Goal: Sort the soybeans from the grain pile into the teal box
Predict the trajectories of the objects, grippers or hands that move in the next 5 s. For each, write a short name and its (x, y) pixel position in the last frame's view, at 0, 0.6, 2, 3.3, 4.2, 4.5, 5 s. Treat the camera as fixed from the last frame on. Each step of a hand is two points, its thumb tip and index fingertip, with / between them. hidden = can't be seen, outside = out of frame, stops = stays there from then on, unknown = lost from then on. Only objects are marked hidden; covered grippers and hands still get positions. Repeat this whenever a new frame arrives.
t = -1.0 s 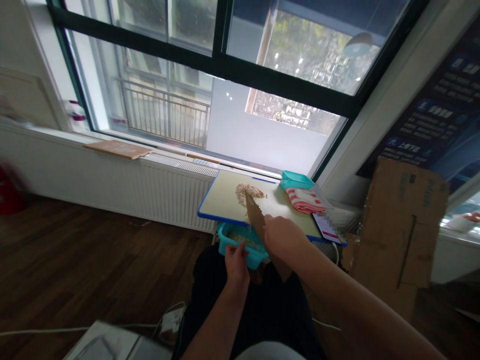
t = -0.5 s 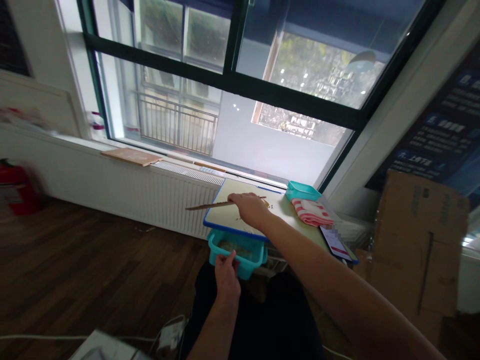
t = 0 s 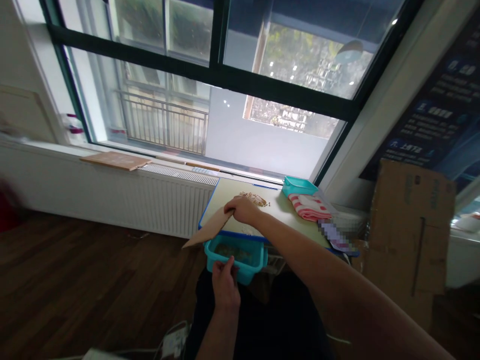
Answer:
teal plastic box: (235, 256) (253, 261) (253, 257) (250, 257) (247, 255) (245, 254) (241, 256)
brown cardboard piece: (212, 226) (238, 248) (271, 206) (270, 232) (268, 241) (250, 225) (213, 224)
left hand: (233, 256)/(225, 265) (243, 258)/(234, 254) (254, 259)/(247, 269) (249, 257)/(242, 267) (247, 256)/(239, 266) (245, 255)/(237, 264) (240, 259)/(232, 266)
right hand: (233, 211)/(223, 213) (265, 235)/(249, 237) (289, 213)/(283, 207) (286, 238)/(277, 233) (290, 250)/(275, 241) (270, 231)/(258, 224) (235, 219)/(225, 218)

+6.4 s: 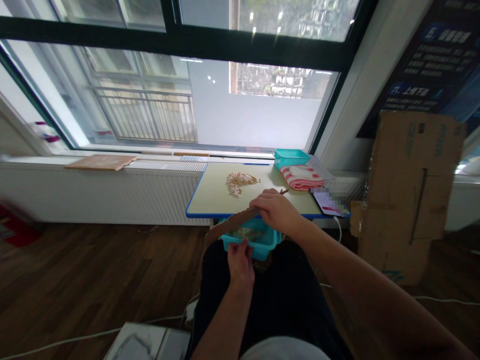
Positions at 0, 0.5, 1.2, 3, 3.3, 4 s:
teal plastic box: (251, 238) (247, 235) (241, 237) (219, 152) (208, 155) (209, 150)
brown cardboard piece: (240, 220) (256, 195) (252, 220) (264, 156) (271, 153) (276, 154)
left hand: (248, 238)/(240, 246) (245, 239)/(238, 248) (239, 239)/(232, 249) (207, 152)/(204, 155) (196, 156)/(194, 157) (201, 155)/(197, 157)
right hand: (260, 208)/(249, 210) (285, 192)/(271, 190) (271, 218)/(260, 217) (273, 165)/(273, 162) (276, 162)/(276, 164) (272, 167)/(279, 163)

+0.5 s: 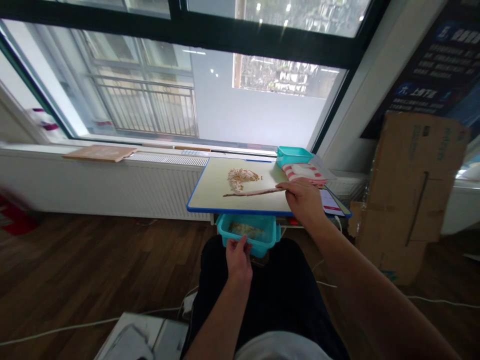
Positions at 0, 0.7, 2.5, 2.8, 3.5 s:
teal plastic box: (248, 231) (242, 233) (221, 147) (210, 150) (211, 145)
brown cardboard piece: (259, 192) (255, 217) (266, 153) (274, 150) (279, 152)
left hand: (246, 235)/(238, 244) (240, 235)/(232, 245) (210, 146)/(206, 149) (198, 151)/(196, 152) (203, 149)/(199, 151)
right hand: (289, 189)/(275, 187) (274, 215)/(262, 214) (276, 163)/(275, 160) (279, 159)/(279, 162) (275, 165)/(282, 161)

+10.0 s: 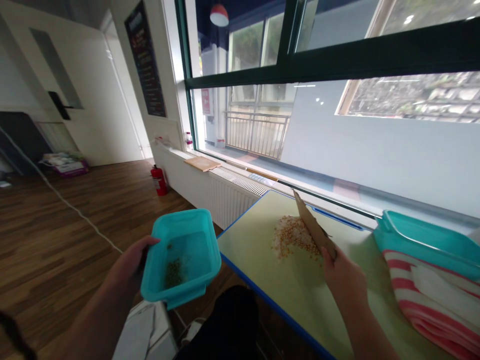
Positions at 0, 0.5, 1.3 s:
brown cardboard piece: (314, 227) (305, 228) (296, 229)
pile of mixed grains and soybeans: (295, 236) (292, 237) (284, 238)
right hand: (325, 248)/(328, 243) (318, 250)/(319, 241) (309, 253)/(309, 244)

